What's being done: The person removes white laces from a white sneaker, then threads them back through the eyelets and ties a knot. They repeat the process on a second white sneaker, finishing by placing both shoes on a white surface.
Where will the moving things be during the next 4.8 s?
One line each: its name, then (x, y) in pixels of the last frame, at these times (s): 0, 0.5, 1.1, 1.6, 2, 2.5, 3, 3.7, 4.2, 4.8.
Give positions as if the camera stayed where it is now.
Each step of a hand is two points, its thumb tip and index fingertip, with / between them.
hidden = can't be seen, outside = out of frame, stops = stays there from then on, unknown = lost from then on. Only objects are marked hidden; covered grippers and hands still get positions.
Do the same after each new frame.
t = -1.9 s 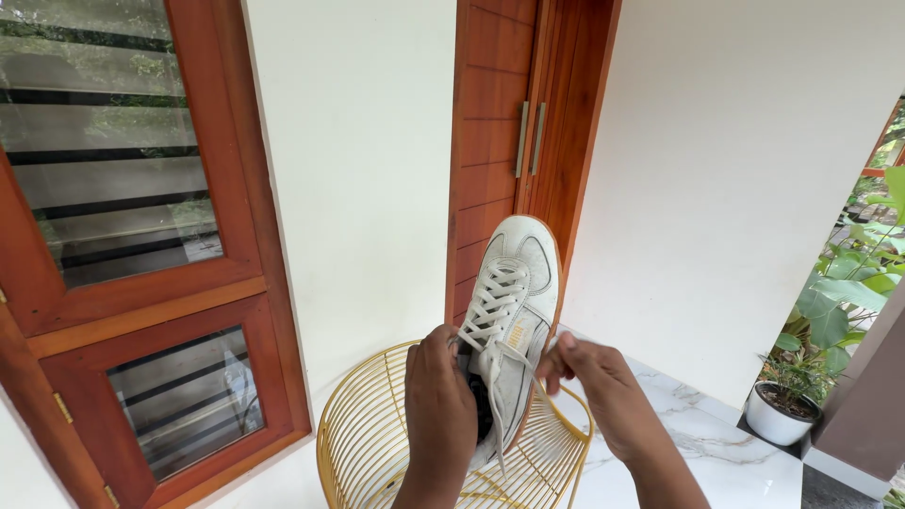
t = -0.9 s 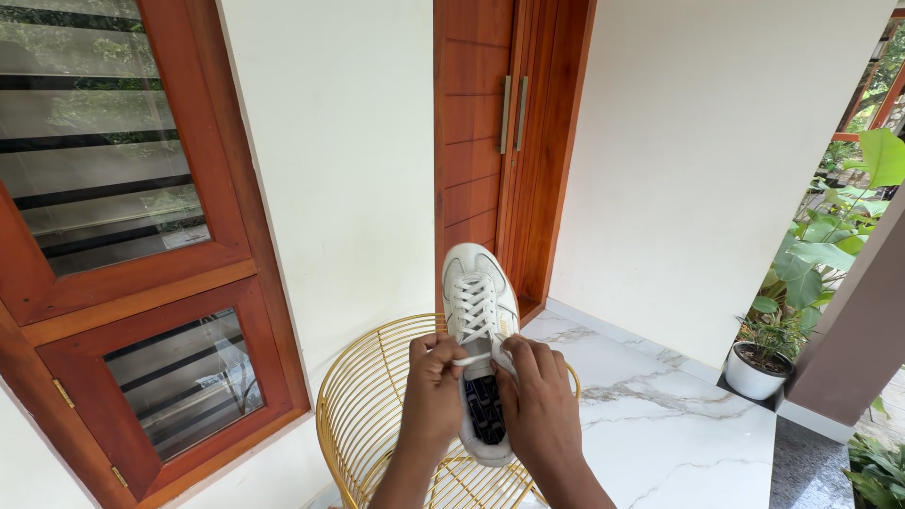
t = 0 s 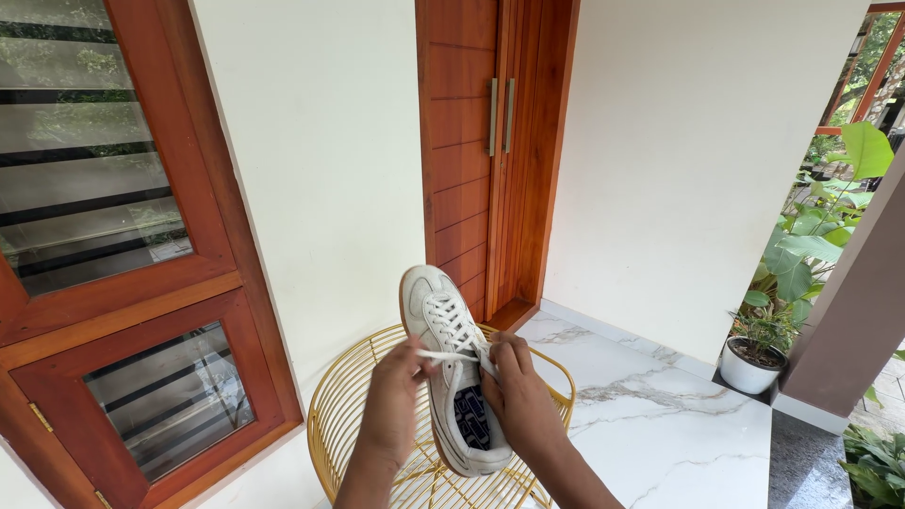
white sneaker: (452, 368) (449, 371) (462, 357) (457, 354) (469, 354) (465, 358) (459, 355) (449, 363) (437, 372) (438, 382)
white shoelace: (447, 336) (441, 336) (451, 325) (446, 321) (465, 316) (469, 327) (462, 316) (456, 317) (447, 332) (445, 342)
left hand: (412, 333)/(428, 357) (416, 341)/(425, 361) (484, 381)/(463, 363) (475, 367)/(475, 367) (428, 365)/(433, 348) (474, 398)/(440, 372) (464, 392)/(435, 366) (439, 395)/(420, 371) (421, 399)/(399, 368) (412, 392)/(401, 344)
right hand: (485, 375)/(491, 342) (478, 375)/(487, 353) (485, 379)/(492, 357) (485, 378)/(504, 346) (505, 351)/(513, 335) (494, 381)/(500, 365) (475, 357)/(472, 345) (460, 351)/(463, 347) (454, 360)/(450, 374) (448, 337)/(447, 356)

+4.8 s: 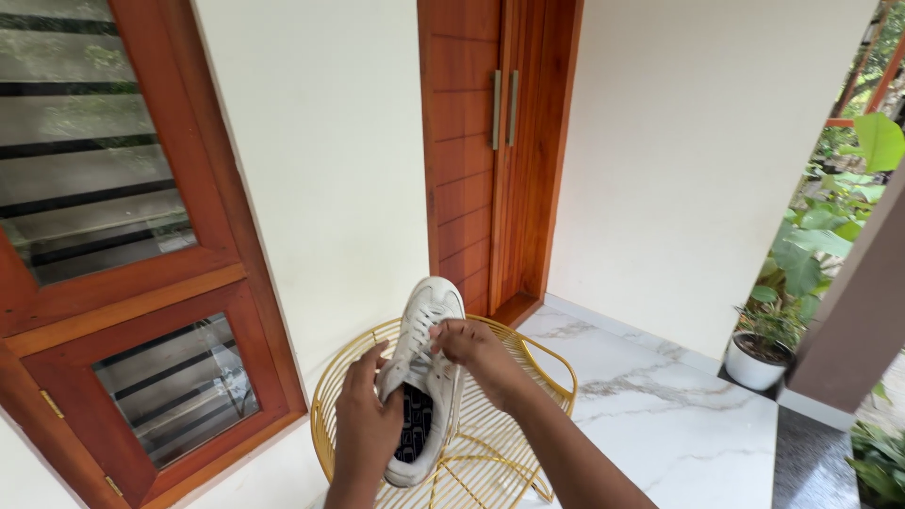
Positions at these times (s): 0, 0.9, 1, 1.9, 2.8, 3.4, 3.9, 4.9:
white sneaker: (421, 376) (404, 381) (400, 376) (362, 381) (206, 453) outside outside outside
white shoelace: (427, 336) (411, 336) (408, 321) (364, 338) (189, 406) outside outside outside
left hand: (395, 386)/(384, 339) (379, 390)/(365, 343) (376, 391)/(356, 345) (338, 404)/(317, 368) (212, 450)/(216, 445) (35, 504)/(37, 500) outside outside
right hand: (431, 332)/(430, 351) (414, 356)/(421, 333) (401, 368)/(404, 358) (403, 365)/(417, 345) (236, 463)/(242, 445) outside/(95, 493) outside outside

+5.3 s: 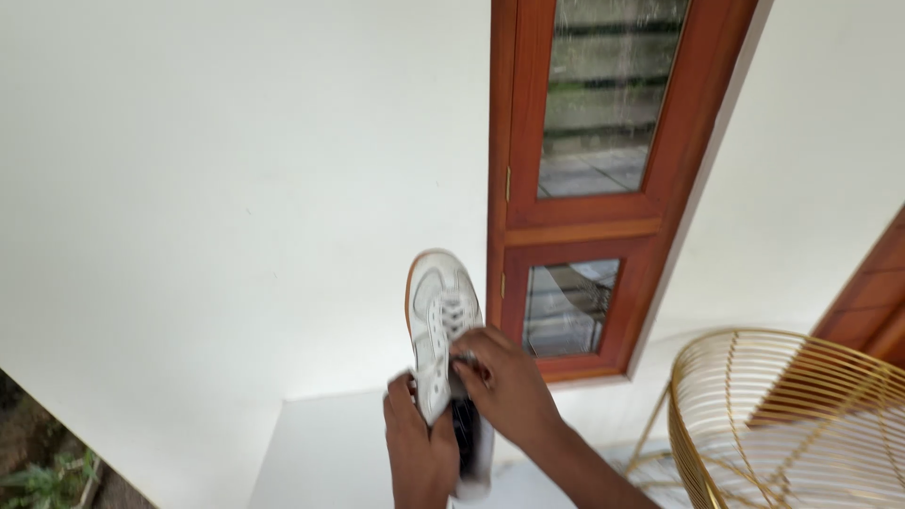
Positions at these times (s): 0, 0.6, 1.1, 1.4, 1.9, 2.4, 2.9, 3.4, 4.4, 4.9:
white sneaker: (444, 356) (386, 355) (360, 357) (365, 362) (331, 366) (358, 365) (300, 372) (354, 379) (731, 325) outside
white shoelace: (451, 320) (377, 314) (357, 305) (365, 310) (334, 331) (358, 322) (310, 328) (355, 332) (757, 281) outside
left hand: (438, 404)/(413, 373) (370, 378)/(359, 364) (354, 381)/(340, 369) (361, 385)/(348, 371) (316, 388)/(300, 376) (352, 396)/(325, 377) (289, 401)/(268, 393) (344, 404)/(320, 392) (712, 369)/(681, 327) outside
right hand: (460, 370)/(457, 352) (412, 327)/(413, 328) (366, 365)/(370, 338) (375, 353)/(375, 345) (418, 348)/(419, 342) (368, 375)/(368, 360) (442, 308)/(450, 319) (391, 372)/(398, 351) (792, 349)/(804, 358) outside

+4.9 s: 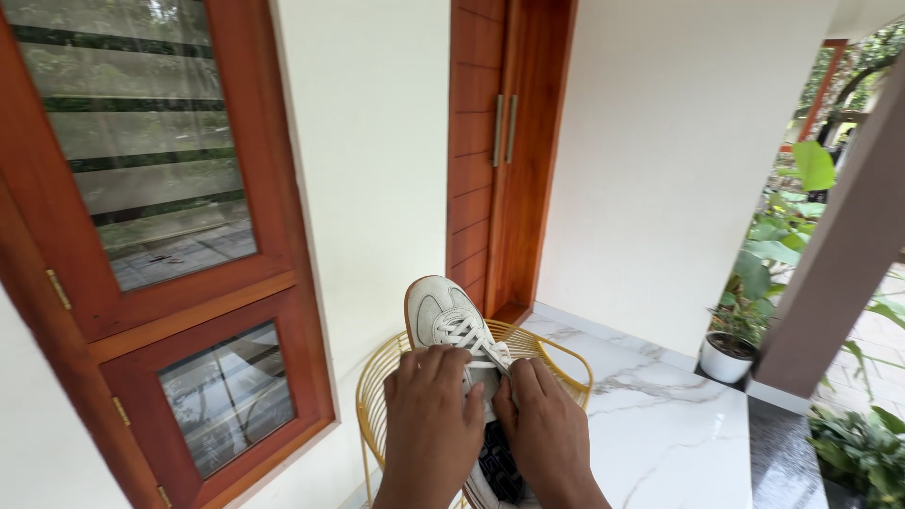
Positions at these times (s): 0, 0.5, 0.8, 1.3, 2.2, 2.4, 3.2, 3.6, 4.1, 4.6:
white sneaker: (470, 375) (502, 387) (510, 398) (523, 401) (543, 378) (541, 383) (526, 342) (522, 387) (515, 386) (514, 385)
white shoelace: (464, 336) (496, 339) (490, 346) (511, 354) (494, 351) (506, 356) (528, 328) (521, 354) (512, 344) (508, 353)
left hand: (480, 387)/(467, 355) (484, 351)/(491, 361) (517, 374)/(515, 381) (501, 360)/(503, 378) (373, 363)/(384, 363) (419, 368)/(396, 351) (511, 381)/(494, 354) (488, 390)/(481, 364) (487, 389)/(477, 362) (484, 390)/(471, 362)
right hand: (500, 384)/(514, 384) (536, 375)/(551, 376) (525, 381)/(541, 381) (546, 378)/(560, 380) (573, 359)/(582, 363) (575, 371)/(587, 377) (525, 380)/(522, 358) (553, 353)/(553, 358) (512, 377)/(517, 381) (527, 375)/(534, 360)

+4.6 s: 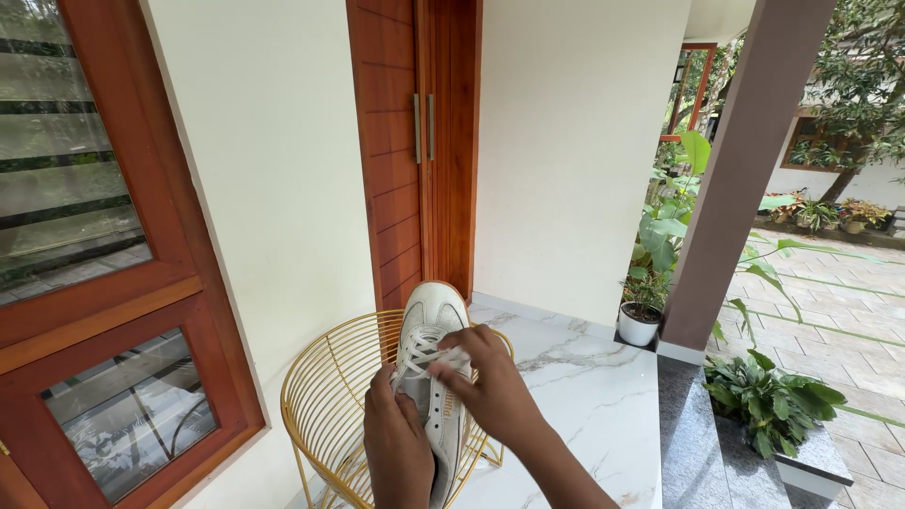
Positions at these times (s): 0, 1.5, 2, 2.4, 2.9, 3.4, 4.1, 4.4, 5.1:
white sneaker: (430, 382) (341, 383) (328, 394) (276, 457) (113, 480) (70, 472) (128, 420) (153, 422) (147, 422)
white shoelace: (421, 351) (330, 363) (321, 374) (272, 417) (95, 444) (58, 427) (104, 390) (125, 379) (93, 387)
left hand: (400, 390)/(388, 363) (316, 410)/(308, 393) (305, 422)/(292, 403) (229, 464)/(215, 445) (76, 505)/(53, 484) (60, 508)/(79, 451) (134, 434)/(127, 418) (107, 409)/(132, 403) outside/(17, 428)
right hand: (439, 371)/(447, 356) (338, 408)/(336, 391) (327, 402)/(325, 390) (341, 362)/(356, 364) outside/(156, 433) (145, 501)/(121, 433) (179, 452)/(150, 404) (200, 436)/(190, 391) (201, 433)/(194, 386)

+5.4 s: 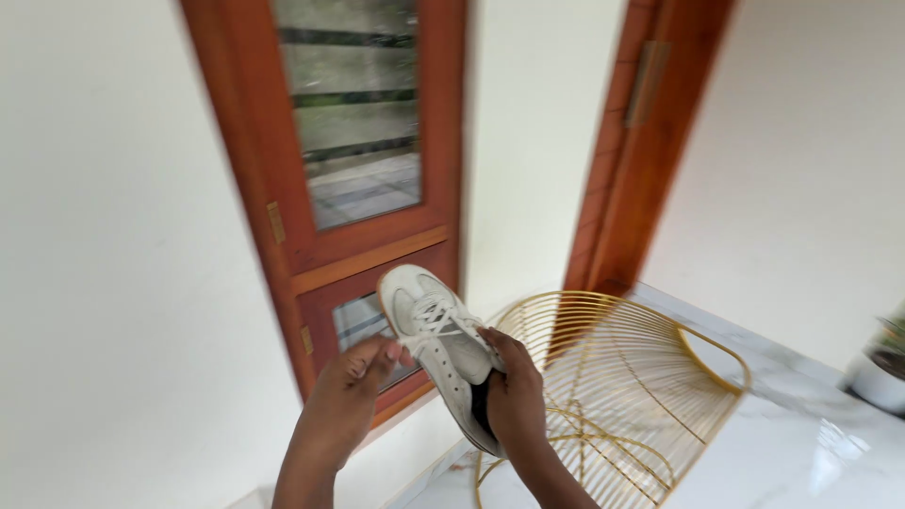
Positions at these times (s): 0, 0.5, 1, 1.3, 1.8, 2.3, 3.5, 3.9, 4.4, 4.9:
white sneaker: (447, 356) (339, 426) outside outside outside outside outside outside outside outside
white shoelace: (430, 324) (309, 420) outside outside outside outside outside outside outside outside
left hand: (393, 350)/(408, 364) outside outside outside outside outside outside outside outside outside
right hand: (503, 378)/(483, 332) (402, 430)/(373, 389) outside/(228, 485) outside outside outside outside outside outside outside

